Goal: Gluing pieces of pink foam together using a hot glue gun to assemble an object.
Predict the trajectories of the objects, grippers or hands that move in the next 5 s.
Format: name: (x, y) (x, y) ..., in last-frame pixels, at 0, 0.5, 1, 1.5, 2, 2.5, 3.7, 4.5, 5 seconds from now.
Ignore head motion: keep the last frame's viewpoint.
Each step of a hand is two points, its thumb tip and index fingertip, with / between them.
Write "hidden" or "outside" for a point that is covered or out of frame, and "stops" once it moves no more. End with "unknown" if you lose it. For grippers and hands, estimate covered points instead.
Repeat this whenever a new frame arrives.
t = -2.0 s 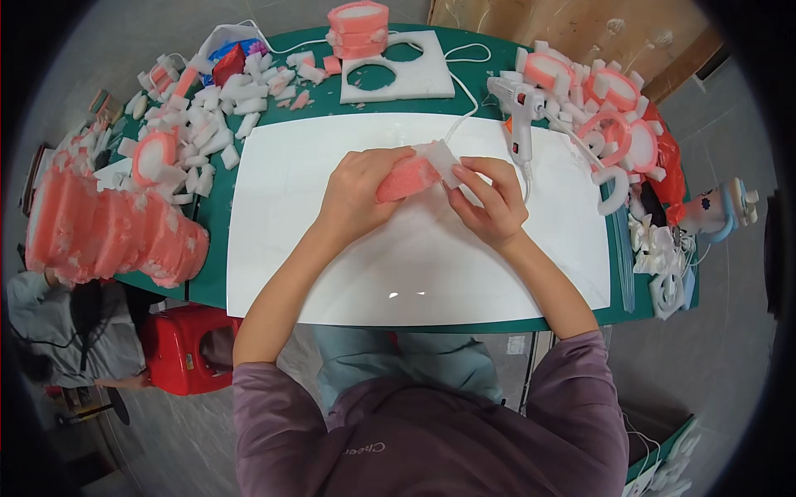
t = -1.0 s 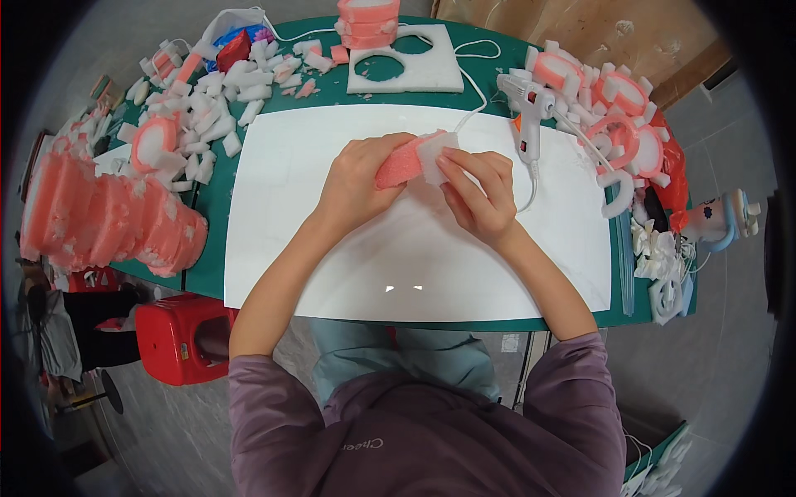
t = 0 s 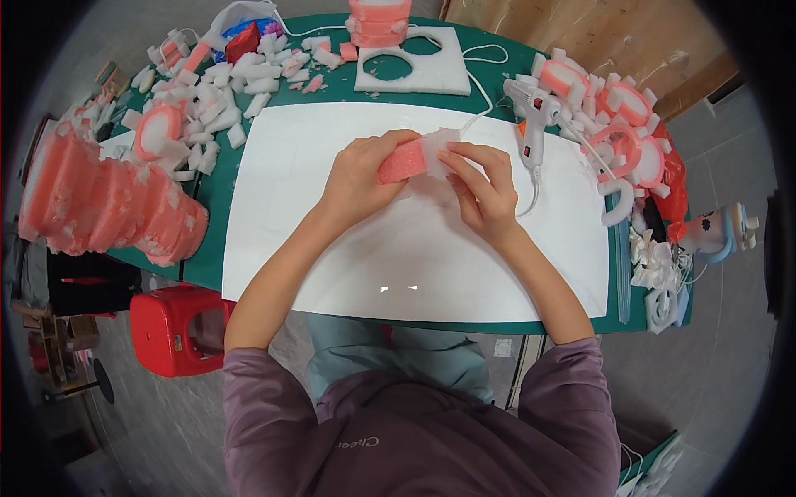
left hand: (409, 172)/(415, 138) (420, 181)/(420, 146) (427, 175)/(424, 140) (422, 174)/(422, 139) (414, 177)/(438, 134) (410, 175)/(432, 137) stops

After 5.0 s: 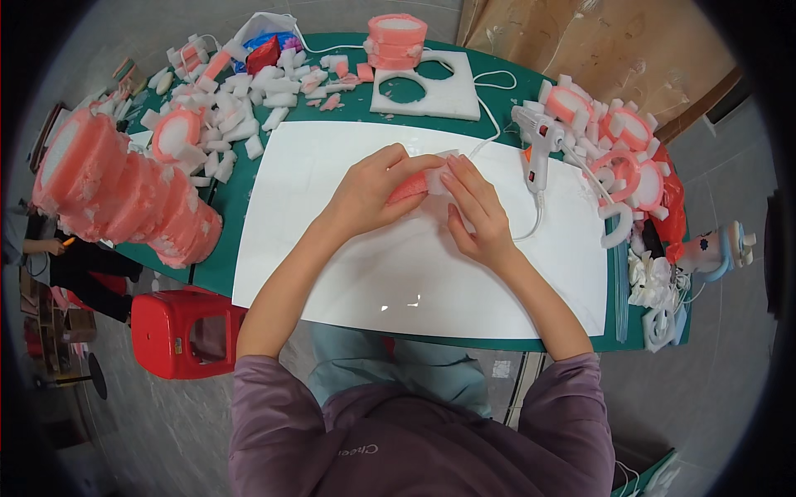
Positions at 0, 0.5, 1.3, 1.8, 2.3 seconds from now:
small white foam block: (438, 178) (439, 173) (433, 162) stops
left hand: (418, 195)/(439, 158) (419, 194)/(436, 156) (413, 189)/(423, 148) stops
right hand: (457, 207)/(442, 175) (447, 211)/(449, 173) stops

